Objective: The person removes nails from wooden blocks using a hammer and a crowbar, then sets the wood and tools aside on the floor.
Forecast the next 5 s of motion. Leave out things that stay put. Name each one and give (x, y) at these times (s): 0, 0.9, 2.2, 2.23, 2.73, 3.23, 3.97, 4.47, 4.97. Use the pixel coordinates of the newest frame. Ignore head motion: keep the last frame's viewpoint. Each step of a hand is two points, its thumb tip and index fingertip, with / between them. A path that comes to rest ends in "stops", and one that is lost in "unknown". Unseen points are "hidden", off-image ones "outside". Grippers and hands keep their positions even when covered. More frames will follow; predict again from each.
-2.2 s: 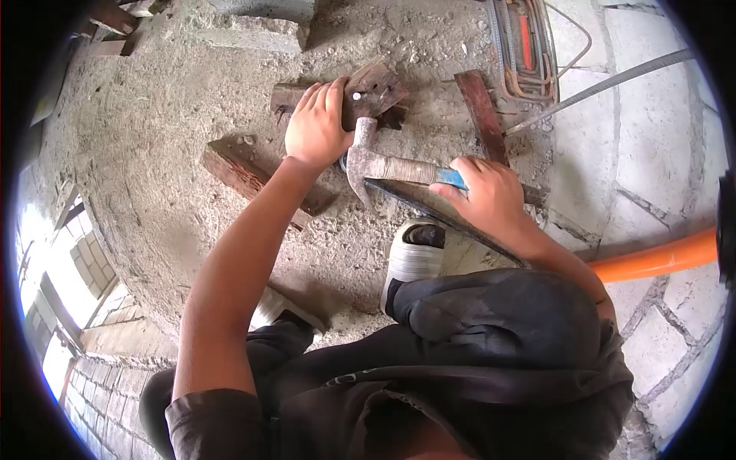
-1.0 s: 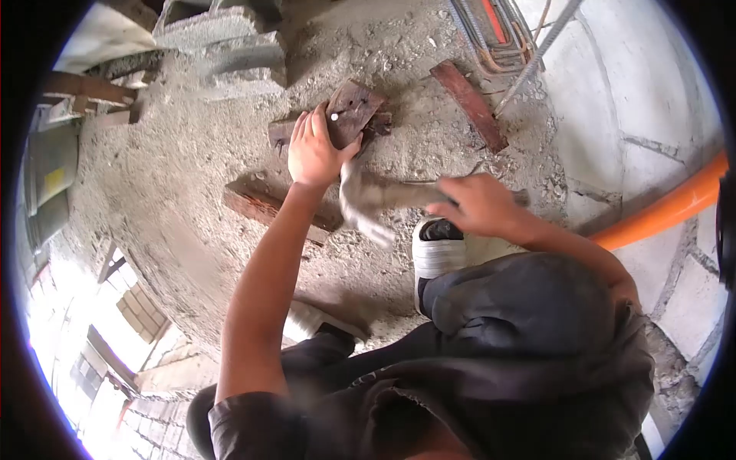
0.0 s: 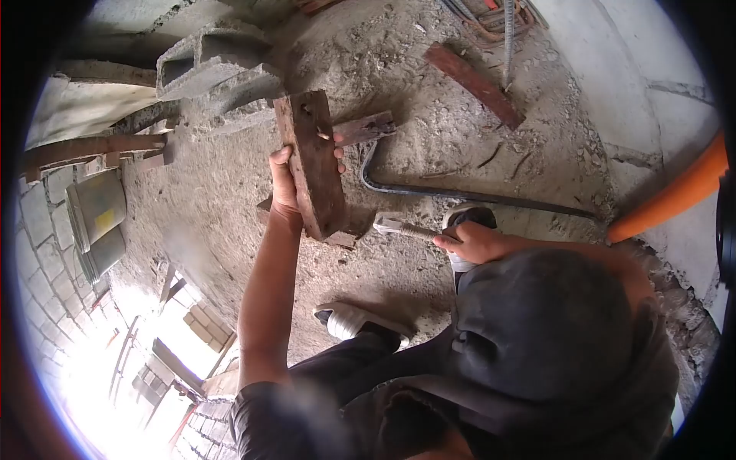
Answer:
thick wooden block with nails: (313, 164) (315, 145) (314, 145) (314, 144) (315, 145) (321, 156) (324, 142) (335, 142) (333, 144)
left hand: (287, 144)/(323, 126) (333, 139)/(306, 120) (308, 125)/(324, 114) (307, 125)/(324, 113) (308, 126)/(326, 114) (285, 127)/(328, 123) (321, 124)/(322, 119) (344, 131)/(329, 123) (342, 135)/(326, 122)
right hand: (435, 243)/(451, 250) (433, 243)/(446, 250) (432, 242)/(448, 251) (432, 242)/(448, 251) (432, 242)/(454, 252) (432, 244)/(450, 249) (611, 170)/(561, 147) unknown

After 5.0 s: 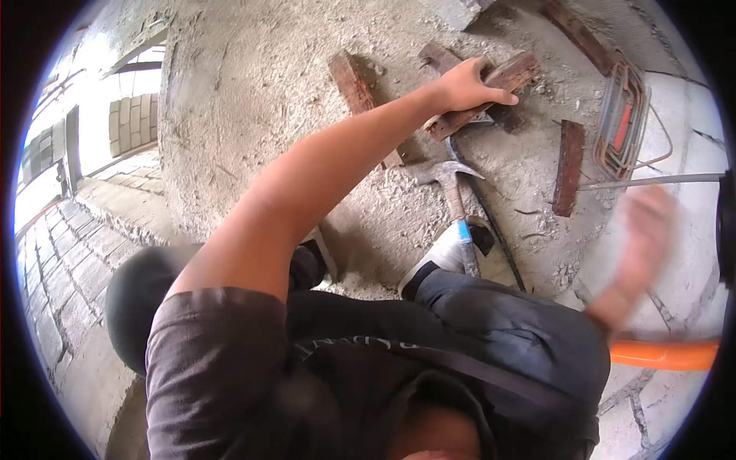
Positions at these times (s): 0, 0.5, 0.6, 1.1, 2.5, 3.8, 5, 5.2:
claw hammer with blue band: (460, 216) (458, 215) (459, 214) (467, 213) (582, 118) (530, 102) (505, 226) (512, 221)
thick wooden block with nails: (485, 94) (494, 94) (492, 93) (480, 97) (463, 93) (475, 93) (500, 78) (502, 78)
left hand: (516, 105)/(489, 75) (517, 109)/(479, 61) (515, 105)/(476, 60) (501, 83)/(483, 82) (473, 114)/(453, 65) (480, 118)/(469, 63) (500, 99)/(501, 55) (502, 97)/(502, 50)
right hand: (641, 238)/(634, 231) (455, 234)/(472, 221) (454, 234)/(471, 221) (474, 238)/(472, 217) (586, 64)/(592, 96) (489, 77)/(500, 92) (499, 246)/(508, 240) (507, 237)/(517, 231)

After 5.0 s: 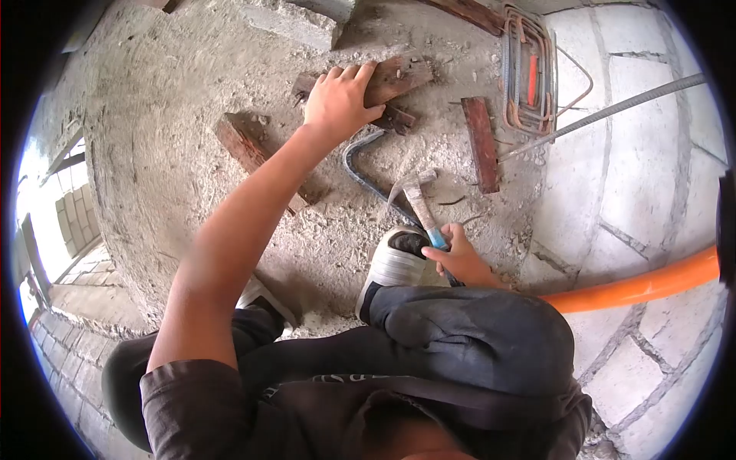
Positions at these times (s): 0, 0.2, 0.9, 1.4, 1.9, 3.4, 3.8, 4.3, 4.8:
claw hammer with blue band: (431, 225) (435, 219) (479, 98) (480, 83) (480, 89) (438, 211) stops
thick wooden block with nails: (374, 86) (376, 86) (373, 79) (374, 74) (376, 73) (363, 70) (346, 69) (377, 78) (387, 80)
thin reddish wooden plank: (482, 144) (482, 144) (482, 144) (482, 144) (482, 144) (482, 144) (483, 134) (447, 96) (452, 107)
left hand: (380, 108)/(368, 63) (381, 105)/(368, 58) (396, 97)/(370, 58) (398, 91)/(371, 53) (396, 90)/(373, 54) (388, 67)/(354, 41) (368, 63)/(330, 38) (394, 90)/(360, 48) (401, 101)/(376, 59)
right hand: (428, 248)/(438, 238) (433, 238)/(443, 227) (465, 107)/(475, 127) (462, 82)/(480, 105) (467, 89)/(470, 111) (453, 202)/(465, 199) (473, 146)/(493, 125) (441, 104)/(459, 81) (447, 119)/(468, 101)

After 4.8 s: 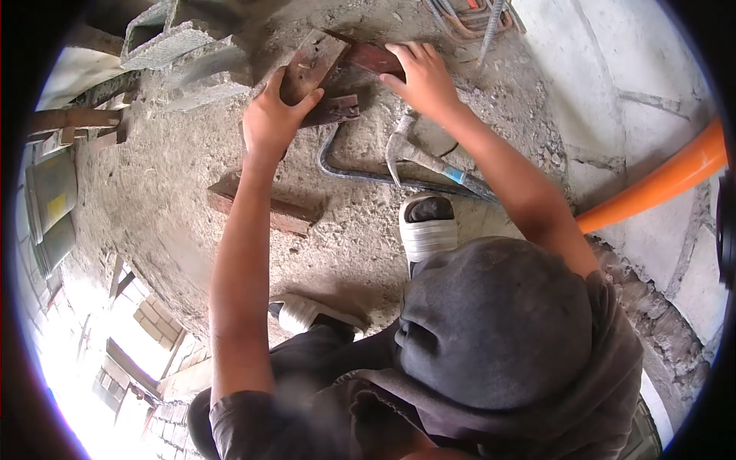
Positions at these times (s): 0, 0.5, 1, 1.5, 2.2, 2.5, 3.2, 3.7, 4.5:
claw hammer with blue band: (442, 167) (439, 166) (431, 129) (353, 90) (290, 36) (328, 55) (334, 18) (317, 31) (443, 158)
left hand: (321, 93)/(280, 73) (322, 94)/(280, 71) (319, 95)/(280, 69) (318, 97)/(280, 72) (320, 98)/(282, 76) (318, 94)/(281, 77) (318, 94)/(281, 77) (316, 93)/(279, 77) (300, 78)/(261, 70)
right hand: (385, 75)/(393, 45) (427, 176)/(435, 156) (420, 134)/(420, 133) (351, 88)/(372, 114) (277, 34)/(325, 82) (317, 56)/(362, 88) (320, 28)/(353, 77) (319, 23)/(357, 79) (446, 154)/(461, 152)

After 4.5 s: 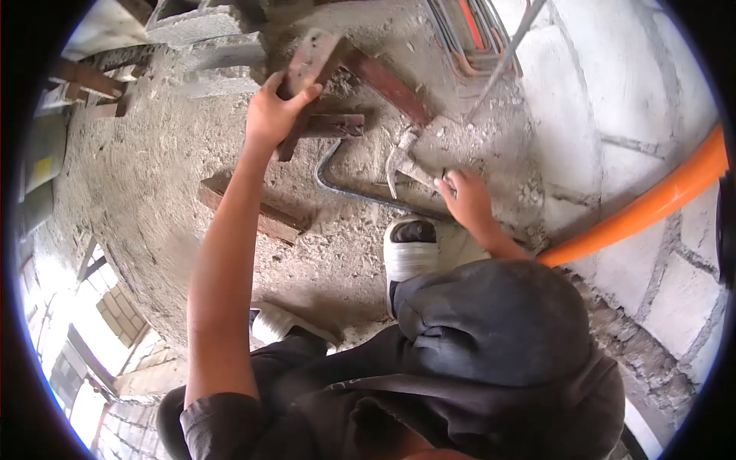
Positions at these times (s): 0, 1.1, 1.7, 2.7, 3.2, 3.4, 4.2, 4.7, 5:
claw hammer with blue band: (435, 184) (436, 181) (436, 181) (436, 181) (436, 181) (436, 181) (432, 181) (412, 158) (345, 152)
thick wooden block with nails: (304, 90) (296, 100) (274, 93) (299, 107) (308, 113) stops
thin reddish wooden plank: (385, 83) (396, 96) (365, 86) (366, 87) (357, 83) stops
left hand: (318, 88)/(279, 73) (294, 83)/(293, 84) (276, 79)/(270, 78) (324, 113)/(276, 94) (330, 125)/(286, 104) (332, 126)/(288, 102) (334, 127)/(291, 102) (330, 130)/(289, 104) (329, 133)/(289, 105)
right hand: (437, 181)/(451, 181) (399, 110)/(411, 83) (382, 111)/(391, 83) (369, 99)/(374, 73) (369, 99)/(375, 71) (369, 102)/(375, 74) (421, 186)/(430, 166) (406, 163)/(411, 146) (349, 156)/(354, 135)

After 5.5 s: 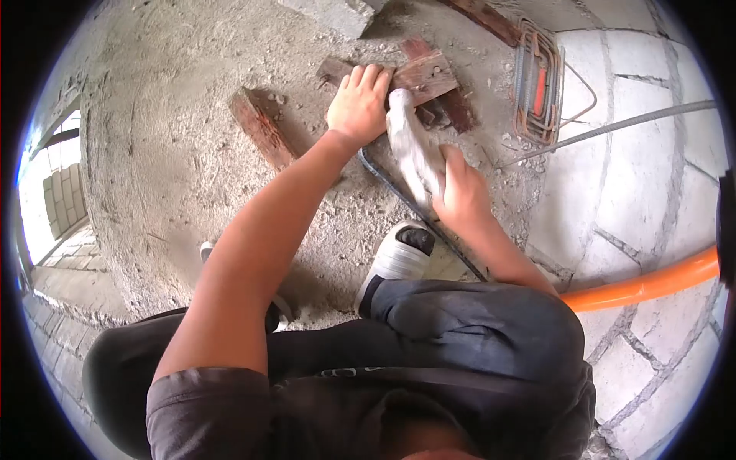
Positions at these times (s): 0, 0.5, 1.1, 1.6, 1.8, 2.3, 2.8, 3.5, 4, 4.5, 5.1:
claw hammer with blue band: (437, 178) (453, 145) (450, 150) (480, 210) (478, 202) (468, 191) stops
thick wooden block with nails: (403, 87) (403, 89) (407, 87) (404, 91) (401, 90) (402, 93) (413, 89) (390, 37) (320, 46) (200, 169) (220, 193)
black crowbar: (408, 200) (408, 200) (408, 200) (408, 200) (408, 200) (408, 200) (408, 200) (408, 200) (413, 212) (430, 210) (450, 207)
left hand: (398, 108)/(388, 68) (401, 114)/(387, 69) (404, 113)/(389, 66) (413, 110)/(392, 69) (411, 107)/(389, 65) (411, 115)/(383, 69) (426, 100)/(401, 62) outside/(405, 20) (321, 18)/(331, 41) (190, 167)/(198, 161) (212, 205)/(200, 210)
right hand: (427, 164)/(441, 148) (438, 150)/(454, 141) (431, 156)/(445, 150) (461, 194)/(475, 191) (461, 193)/(473, 190) (444, 107)/(465, 87) (442, 110)/(460, 94) (451, 130)/(467, 113) (406, 207)/(420, 193) (423, 204)/(430, 193) (483, 277)/(484, 275)

